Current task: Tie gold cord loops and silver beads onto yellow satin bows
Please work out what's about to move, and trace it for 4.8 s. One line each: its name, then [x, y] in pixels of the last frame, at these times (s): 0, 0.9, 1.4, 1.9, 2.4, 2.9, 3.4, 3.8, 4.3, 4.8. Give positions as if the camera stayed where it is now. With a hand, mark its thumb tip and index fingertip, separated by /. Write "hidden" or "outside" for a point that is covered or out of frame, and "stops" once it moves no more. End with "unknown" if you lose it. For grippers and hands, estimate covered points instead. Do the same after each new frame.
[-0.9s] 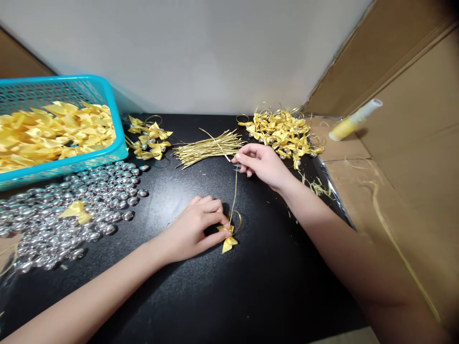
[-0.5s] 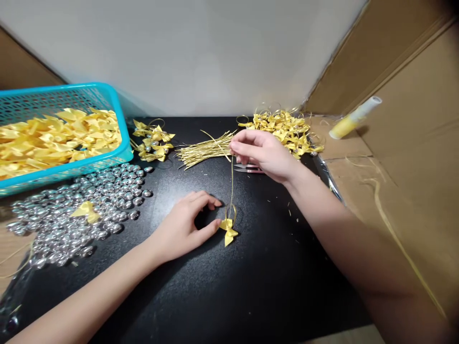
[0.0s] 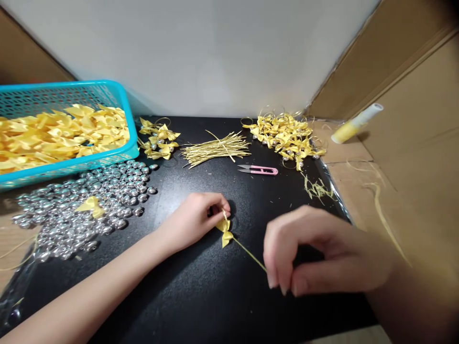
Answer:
yellow satin bow with gold cord loop: [226, 231] [220, 142] [230, 155] [234, 151] [228, 144] [225, 149] [221, 149] [223, 154] [216, 146] [214, 142]
left hand: [229, 213]/[229, 217] [206, 135]/[189, 129] [210, 141]/[184, 142] [223, 159]/[222, 161] [213, 156]/[211, 162] [215, 147]/[214, 162] [219, 152]/[215, 170] [217, 150]/[215, 175] [211, 147]/[204, 169] [209, 143]/[203, 163]
right hand: [279, 284]/[283, 293] [220, 155]/[229, 152] [206, 165]/[230, 147] [223, 152]/[223, 151] [234, 152]/[235, 151] [231, 150]/[238, 147] [230, 157]/[239, 150] [232, 154]/[240, 151] [253, 163]/[254, 152] [257, 169]/[257, 167]

